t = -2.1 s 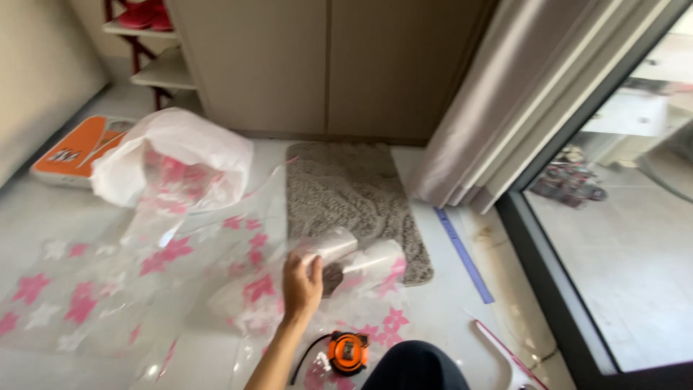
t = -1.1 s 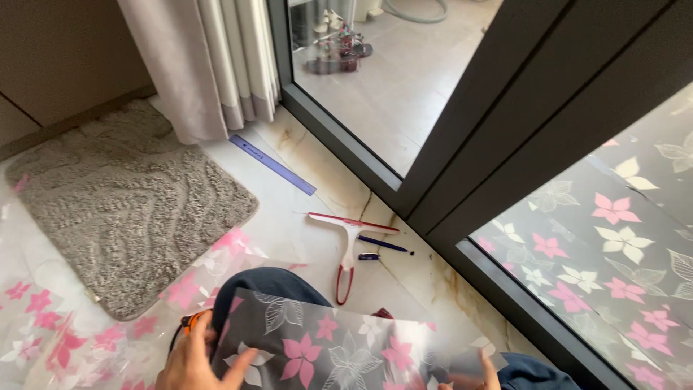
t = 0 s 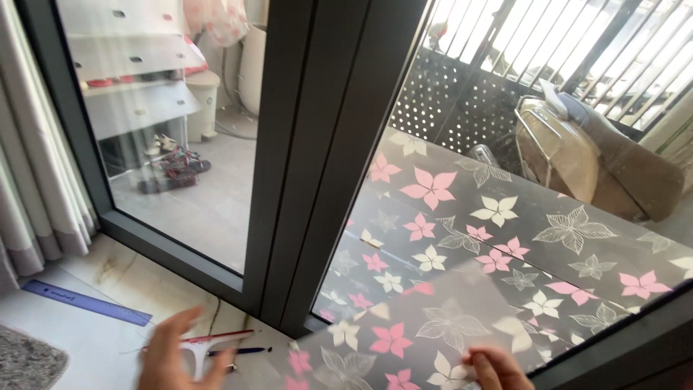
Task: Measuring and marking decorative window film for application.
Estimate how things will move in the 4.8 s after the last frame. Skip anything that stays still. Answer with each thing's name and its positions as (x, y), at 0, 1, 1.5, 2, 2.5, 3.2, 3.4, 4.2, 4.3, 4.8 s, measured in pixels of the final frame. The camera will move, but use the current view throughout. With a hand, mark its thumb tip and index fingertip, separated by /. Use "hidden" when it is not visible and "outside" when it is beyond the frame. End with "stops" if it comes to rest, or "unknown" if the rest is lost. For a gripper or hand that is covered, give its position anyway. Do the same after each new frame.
wide floral window film strip: (406, 341) (521, 183) (541, 116) (538, 116) (548, 120) (543, 117) (548, 118) (537, 129) (538, 130) (541, 120)
left hand: (224, 352)/(196, 311) (390, 104)/(389, 102) (418, 45)/(410, 33) (411, 41)/(401, 31) (416, 41)/(409, 29) (410, 39)/(399, 34) (425, 38)/(409, 30) (417, 40)/(405, 17) (418, 37)/(412, 1) (408, 22)/(407, 13)
right hand: (480, 356)/(473, 350) (652, 233)/(659, 226) outside outside outside outside outside outside outside outside

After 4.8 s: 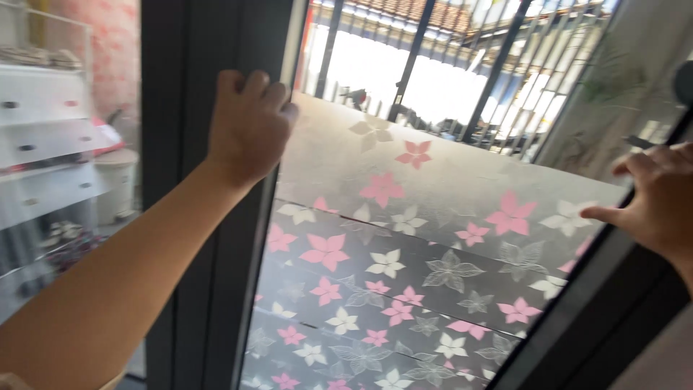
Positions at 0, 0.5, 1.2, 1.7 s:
wide floral window film strip: (433, 184) (418, 185) (417, 189) (411, 188)
left hand: (289, 114)/(287, 107) (312, 182)/(303, 114) (334, 188)/(321, 127) (332, 187)/(322, 127)
right hand: (589, 210)/(623, 172) (454, 223)/(483, 171) (484, 226)/(572, 196) (486, 229)/(590, 216)

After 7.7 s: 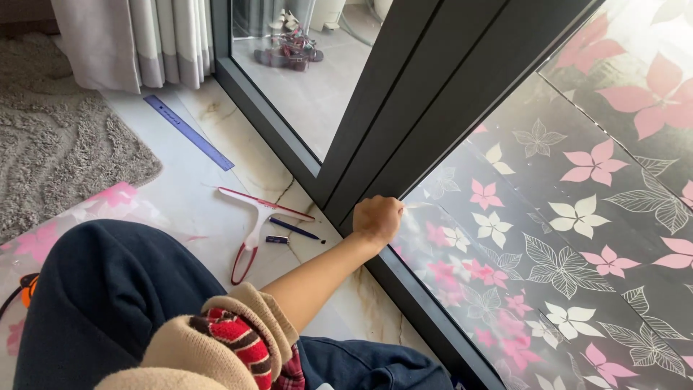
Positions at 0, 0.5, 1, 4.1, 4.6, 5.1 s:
narrow floral window film strip: (466, 287) (460, 281) (451, 260) hidden hidden hidden
left hand: (398, 208)/(395, 218) (404, 263)/(391, 219) (418, 275)/(415, 229) unknown

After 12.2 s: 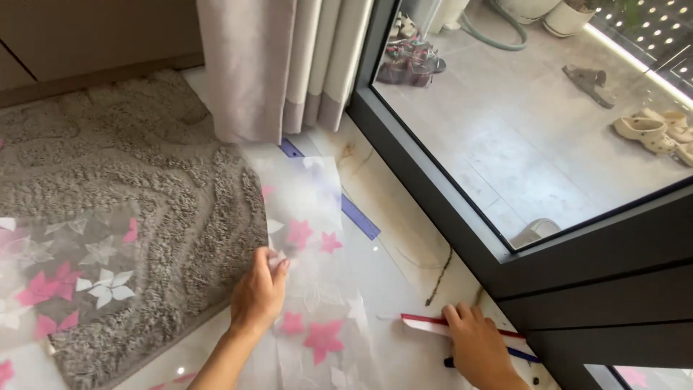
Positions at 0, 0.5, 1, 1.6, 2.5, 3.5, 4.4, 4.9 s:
long floral window film strip: (314, 282) (324, 294) (331, 283) (344, 325) (340, 309) stops
purple plastic ruler: (334, 195) (334, 195) (346, 191) (366, 241) (394, 247) (365, 244) outside outside
red and white squeegee: (460, 334) (476, 325) stops
left hand: (285, 262)/(273, 254) (296, 316)/(263, 270) (309, 314)/(294, 271) (315, 380)/(299, 368) outside/(273, 312) (307, 348)/(303, 293) outside outside
right hand: (458, 344)/(446, 319) (387, 279)/(393, 244) (372, 242)/(386, 235) (402, 291)/(420, 276) (425, 309)/(432, 272) (404, 262)/(467, 258) outside (483, 378)/(496, 364)

